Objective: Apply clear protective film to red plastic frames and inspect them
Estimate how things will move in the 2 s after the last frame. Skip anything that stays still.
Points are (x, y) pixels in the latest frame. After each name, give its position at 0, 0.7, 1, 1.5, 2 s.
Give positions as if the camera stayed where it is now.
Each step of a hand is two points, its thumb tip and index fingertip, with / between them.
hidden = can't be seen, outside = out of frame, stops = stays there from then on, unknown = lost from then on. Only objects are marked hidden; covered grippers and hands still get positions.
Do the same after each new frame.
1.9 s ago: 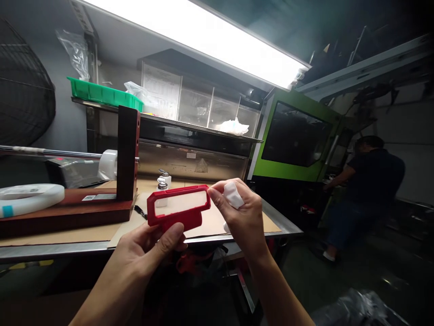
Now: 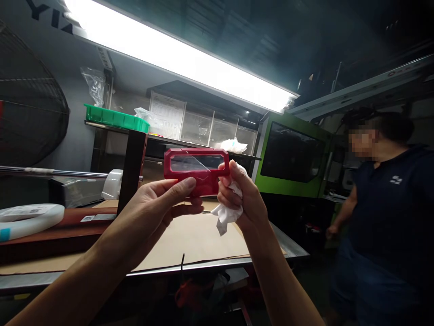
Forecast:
red plastic frame with clear film: (196, 171) (202, 173) (205, 169) (225, 132) (224, 120)
white wiping cloth: (229, 204) (226, 210) (220, 214) (229, 187) (230, 181)
left hand: (197, 180)/(206, 180) (201, 182)/(212, 183) (206, 179)/(216, 177) (225, 150)/(234, 147) (221, 139)/(233, 138)
right hand: (230, 163)/(219, 168) (229, 169)/(221, 175) (214, 178)/(214, 185) (222, 155)/(235, 166) (223, 148)/(237, 157)

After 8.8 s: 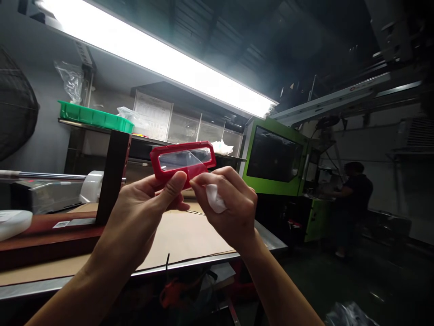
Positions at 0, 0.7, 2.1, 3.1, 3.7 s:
red plastic frame with clear film: (183, 163) (185, 152) (220, 102) (211, 108) (204, 119)
white wiping cloth: (214, 197) (232, 178) (227, 171) (220, 175) (212, 181)
left hand: (189, 177)/(190, 180) (185, 163)/(187, 168) (211, 116)/(221, 111) (200, 120)/(215, 113) (194, 127)/(205, 119)
right hand: (195, 188)/(194, 184) (228, 139)/(221, 153) (221, 125)/(231, 135) (216, 136)/(226, 146) (203, 146)/(214, 152)

